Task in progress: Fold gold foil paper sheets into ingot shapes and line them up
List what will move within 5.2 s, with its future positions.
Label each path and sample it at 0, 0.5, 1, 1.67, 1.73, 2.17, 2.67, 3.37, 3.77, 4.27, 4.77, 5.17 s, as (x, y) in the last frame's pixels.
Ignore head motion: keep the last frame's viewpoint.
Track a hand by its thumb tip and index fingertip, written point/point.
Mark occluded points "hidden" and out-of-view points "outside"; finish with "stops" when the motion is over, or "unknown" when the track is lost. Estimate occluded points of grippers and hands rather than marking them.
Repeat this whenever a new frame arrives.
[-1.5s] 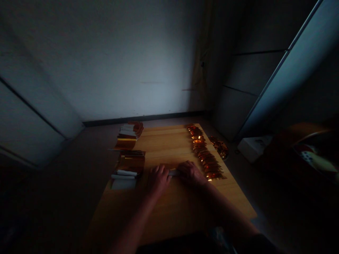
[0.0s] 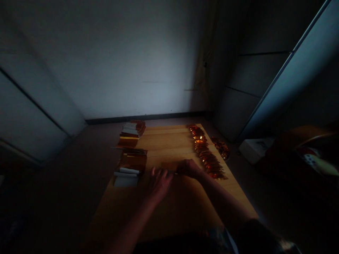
gold foil paper sheet: (171, 169) (170, 168) (170, 169) (171, 166) (172, 165) (173, 163) (173, 164) (172, 163) (174, 165) stops
left hand: (169, 179)/(173, 175) (167, 181)/(174, 176) (167, 181)/(175, 175) (171, 175)/(173, 174) (171, 173)/(172, 172) (168, 173)/(171, 174) (173, 175)/(173, 174) (174, 176)/(174, 174) (172, 177)/(172, 180) (168, 182)/(173, 180) stops

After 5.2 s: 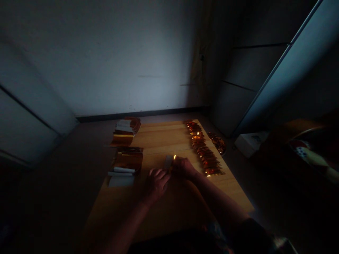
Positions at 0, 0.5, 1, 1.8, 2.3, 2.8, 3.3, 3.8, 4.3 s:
left hand: (165, 181)/(172, 175) (168, 180)/(172, 177) (170, 178)/(171, 178) (163, 168)/(164, 168) (166, 173)/(164, 173) (166, 173)/(164, 173) (167, 176)/(167, 171) (168, 179)/(170, 172) (166, 179)/(170, 175)
right hand: (173, 168)/(174, 168) (174, 168)/(173, 166) (175, 166)/(173, 166) (176, 172)/(177, 174) (175, 172)/(177, 174) (175, 173)/(176, 172) (177, 171)/(176, 172) (177, 167)/(176, 168) (175, 166)/(177, 165)

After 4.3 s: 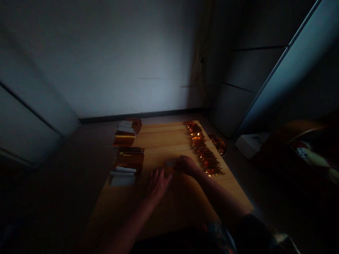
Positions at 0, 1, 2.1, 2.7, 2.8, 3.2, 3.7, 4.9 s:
left hand: (167, 179)/(170, 175) (168, 179)/(172, 172) (168, 171)/(169, 170) (166, 173)/(166, 173) (165, 173)/(166, 173) (168, 173)/(168, 171) stops
right hand: (176, 166)/(177, 165) (178, 165)/(177, 165) (177, 172)/(176, 173) (175, 174)/(174, 172) (175, 173)/(173, 173) (175, 174)/(171, 173) (173, 172)/(171, 173) (173, 170)/(172, 168)

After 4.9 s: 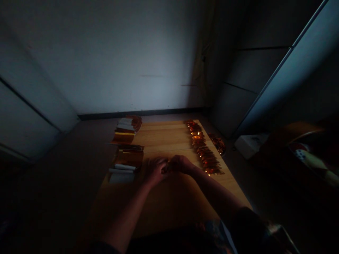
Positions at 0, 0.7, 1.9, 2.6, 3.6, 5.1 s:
left hand: (170, 173)/(168, 168) (168, 172)/(168, 169) (168, 171)/(168, 166) (162, 170)/(168, 166) (164, 170)/(167, 165) (164, 162)/(165, 162)
right hand: (172, 168)/(171, 166) (172, 168)/(171, 165) (172, 174)/(173, 175) (174, 168)/(174, 170) (176, 169)/(174, 167) (180, 163)/(178, 164)

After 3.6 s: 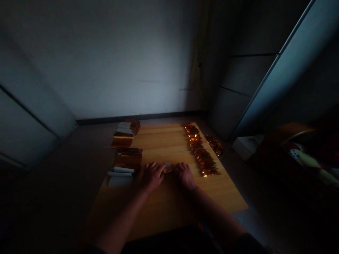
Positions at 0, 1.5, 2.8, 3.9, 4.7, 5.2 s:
left hand: (163, 173)/(166, 168) (163, 165)/(164, 164) (166, 166)/(166, 167) (161, 168)/(165, 166) (162, 167)/(167, 165) (163, 167)/(167, 164)
right hand: (174, 171)/(172, 169) (179, 165)/(177, 166) (167, 166)/(176, 162) (176, 164)/(175, 162) (172, 162)/(173, 161) (176, 162)/(177, 159)

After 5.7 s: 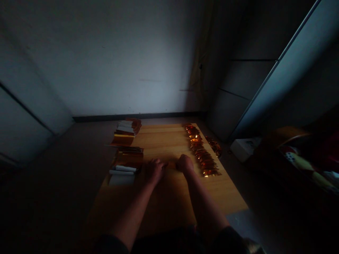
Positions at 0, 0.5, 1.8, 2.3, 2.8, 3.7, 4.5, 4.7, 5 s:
left hand: (165, 166)/(168, 165) (162, 167)/(166, 165) (162, 167)/(162, 169) (166, 167)/(167, 168) unknown

